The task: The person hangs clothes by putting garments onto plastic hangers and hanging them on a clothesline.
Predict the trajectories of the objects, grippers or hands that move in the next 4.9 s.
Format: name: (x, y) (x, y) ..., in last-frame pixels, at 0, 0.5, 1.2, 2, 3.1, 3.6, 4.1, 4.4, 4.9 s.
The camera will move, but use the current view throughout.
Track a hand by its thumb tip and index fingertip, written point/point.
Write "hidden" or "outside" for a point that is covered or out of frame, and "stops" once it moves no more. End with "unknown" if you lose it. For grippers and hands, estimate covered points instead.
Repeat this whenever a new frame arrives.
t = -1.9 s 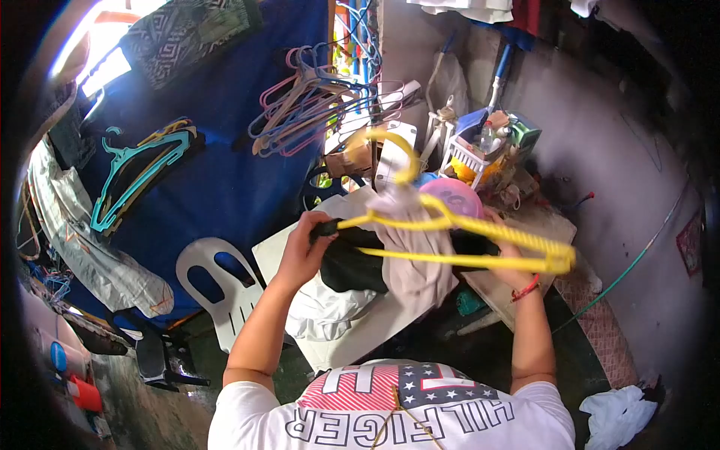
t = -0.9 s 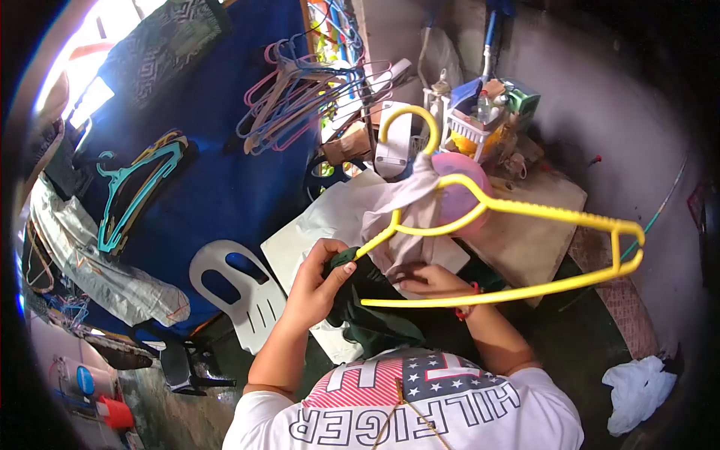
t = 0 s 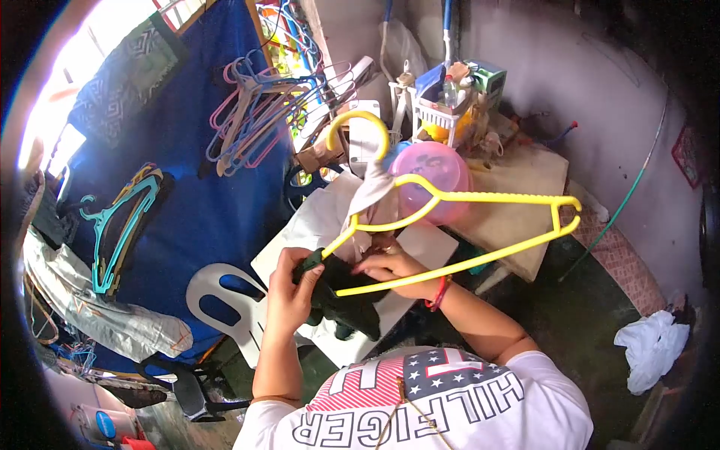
yellow plastic hanger: (433, 206) (364, 186) (412, 241) (292, 346) outside hidden hidden hidden hidden
dark green shorts: (343, 298) (367, 309) (410, 285) (328, 352) outside outside hidden hidden hidden
small pale pink garment: (377, 202) (338, 212) (372, 230) (286, 332) outside hidden hidden hidden hidden
left hand: (319, 269)/(310, 260) (284, 267)/(275, 260) (293, 279)/(294, 267) (259, 424)/(246, 414) outside unknown
right hand: (368, 276)/(360, 272) (452, 299)/(432, 294) (539, 249)/(520, 234) (370, 270)/(359, 257) outside outside outside unknown

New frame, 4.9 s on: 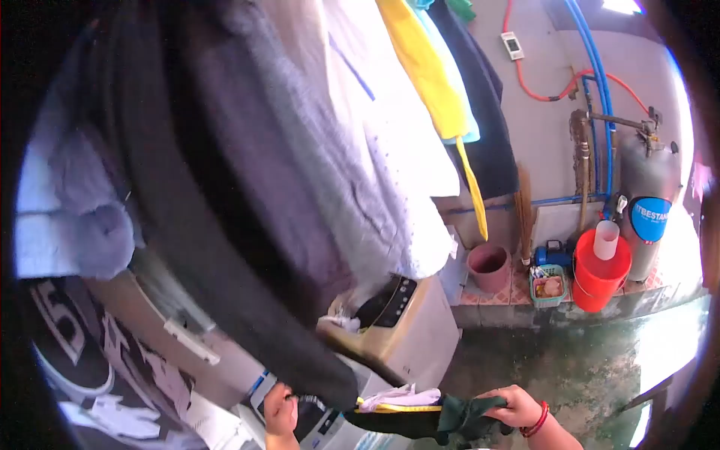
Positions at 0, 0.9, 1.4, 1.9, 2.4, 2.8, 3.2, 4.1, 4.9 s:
yellow plastic hanger: (405, 408) (532, 195) outside hidden hidden hidden hidden hidden hidden
dark green shorts: (428, 422) (548, 210) (482, 42) outside (267, 30) (286, 2) outside hidden hidden
small pale pink garment: (403, 397) (509, 188) outside hidden hidden hidden outside hidden hidden
white garment with blue dots: (382, 157) (325, 99) outside (333, 128) (333, 128) (333, 128) (347, 91) (360, 219) hidden
left hand: (289, 398)/(289, 377) (409, 197)/(368, 178) (317, 155)/(270, 154) (181, 191)/(153, 203) (141, 221)/(120, 235) (163, 219)/(140, 233) (306, 216)/(267, 218) (471, 448)/outside unknown
right hand: (482, 415)/(476, 402) (615, 172)/(608, 161) (557, 9)/outside outside outside outside outside (500, 384)/(496, 388) unknown

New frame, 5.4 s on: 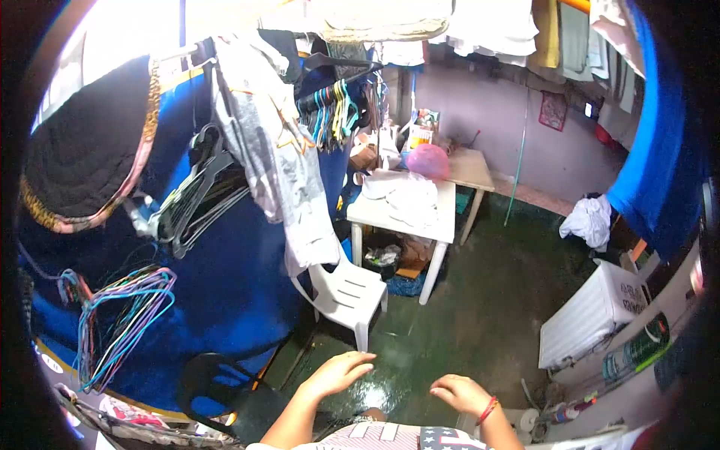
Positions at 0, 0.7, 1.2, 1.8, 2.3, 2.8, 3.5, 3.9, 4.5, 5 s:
teal plastic hanger: (347, 109) (370, 106) (377, 105) (490, 168) (488, 166) (455, 159) (447, 165) (433, 156) (478, 115) (456, 131)
black camisole: hidden hidden hidden hidden hidden (415, 181) (426, 186) (422, 186) (446, 143) (436, 168)
white shirt: (411, 202) (411, 202) (411, 202) (411, 202) (424, 184) (422, 176) (432, 171) (447, 140) stops
left hand: (370, 369)/(372, 357) (351, 113)/(344, 111) (360, 109)/(356, 112) (469, 182)/(465, 179) (425, 179)/(415, 175) (406, 184)/(402, 182) (406, 205)/(403, 209) (428, 188)/(423, 181) (405, 157)/(405, 152) (420, 167)/(420, 165)
right hand: (435, 393)/(435, 389) (470, 259)/(469, 262) (490, 212)/(488, 214) (482, 181)/(481, 182) (486, 177)/(485, 178) (448, 173)/(445, 174) (444, 180)/(441, 180) (433, 177)/(433, 175) (479, 123)/(477, 124) (457, 147)/(453, 148)

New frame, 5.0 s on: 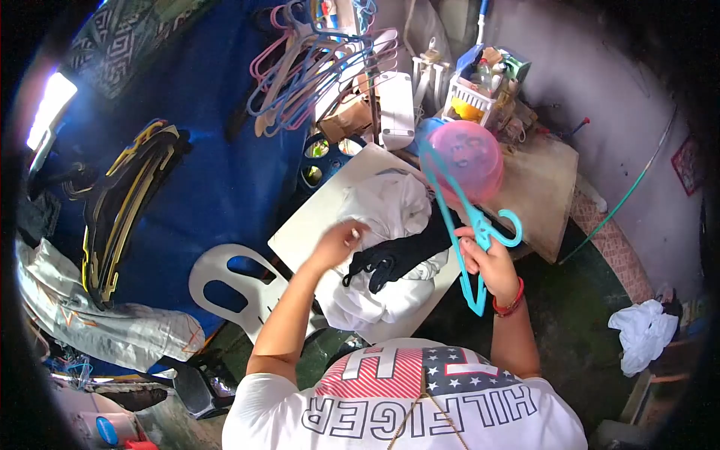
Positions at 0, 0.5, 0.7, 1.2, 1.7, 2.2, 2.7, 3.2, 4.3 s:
teal plastic hanger: (467, 225) (471, 287) (467, 296) (474, 277) (531, 241) (511, 223) (545, 265) (631, 366) outside
black camisole: (405, 250) (417, 242) (426, 238) (429, 246) (455, 222) (461, 251) (488, 267) (580, 359) outside
left hand: (358, 241)/(365, 233) (380, 249)/(387, 240) (382, 262)/(383, 254) (437, 223)/(433, 212) (398, 239)/(400, 223) (402, 251)/(407, 245) (407, 247)/(418, 244) (443, 267)/(448, 265) outside
right hand: (467, 241)/(458, 234) (488, 295)/(475, 296) (488, 305)/(474, 306) (487, 284)/(474, 282) (540, 267)/(529, 242) (519, 210)/(527, 195) (557, 253)/(552, 235) (637, 403)/(630, 396) outside/(434, 447)

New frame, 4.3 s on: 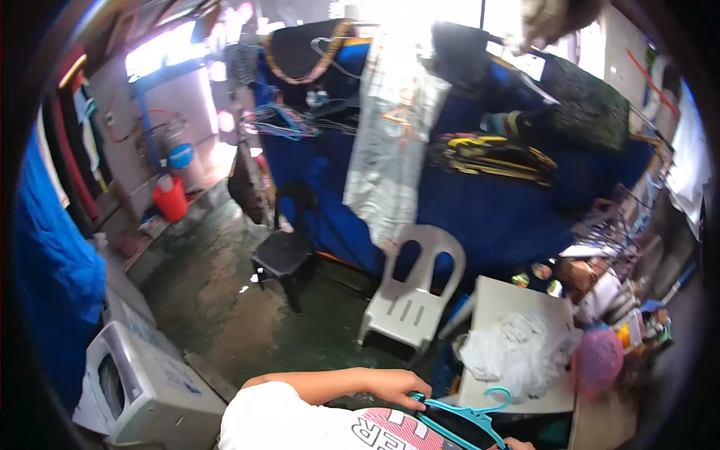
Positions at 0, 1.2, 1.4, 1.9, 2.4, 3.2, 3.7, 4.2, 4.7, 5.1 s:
teal plastic hanger: (467, 422) (206, 241) (182, 216) (152, 187) (142, 170) (121, 153) (112, 132) (102, 122) (90, 112) (76, 104)
black camisole: (461, 436) (231, 289) (209, 259) (171, 236) (159, 210) (131, 183) (121, 164) (111, 156) (93, 140) (76, 140)
yellow dress: hidden (93, 134) (93, 134) (93, 134) (93, 134) (93, 134) (93, 134) (90, 129) (66, 144) (62, 143)
left hand: (420, 409)/(422, 402) (187, 261)/(185, 262) (163, 241)/(160, 241) (137, 202)/(135, 200) (129, 180)/(127, 178) (101, 169)/(99, 168) (97, 149)/(93, 153) (87, 152)/(83, 153) (63, 144)/(56, 147) (62, 147)/(55, 150)
right hand: outside (229, 226)/(229, 230) (205, 194)/(200, 195) (178, 174)/(174, 176) (162, 161)/(160, 162) (138, 140)/(136, 143) (128, 122)/(126, 122) (120, 113)/(118, 115) (103, 102)/(101, 101) (88, 91)/(87, 91)

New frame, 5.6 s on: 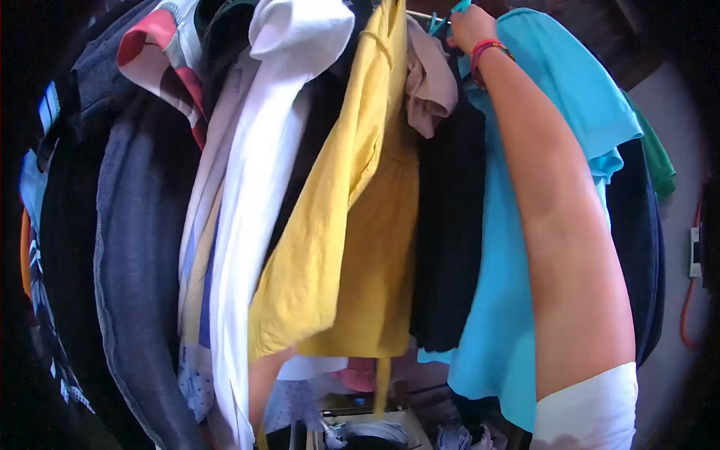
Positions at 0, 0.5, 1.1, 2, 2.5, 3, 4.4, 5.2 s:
black camisole: (450, 225) (470, 234) hidden hidden hidden hidden hidden hidden
yellow dress: (349, 214) (412, 315) (446, 368) hidden hidden hidden hidden hidden
left hand: (272, 285)/(288, 251) (449, 413)/(454, 366) outside unknown
right hand: (456, 12)/(459, 20) (474, 21)/(479, 16) outside unknown

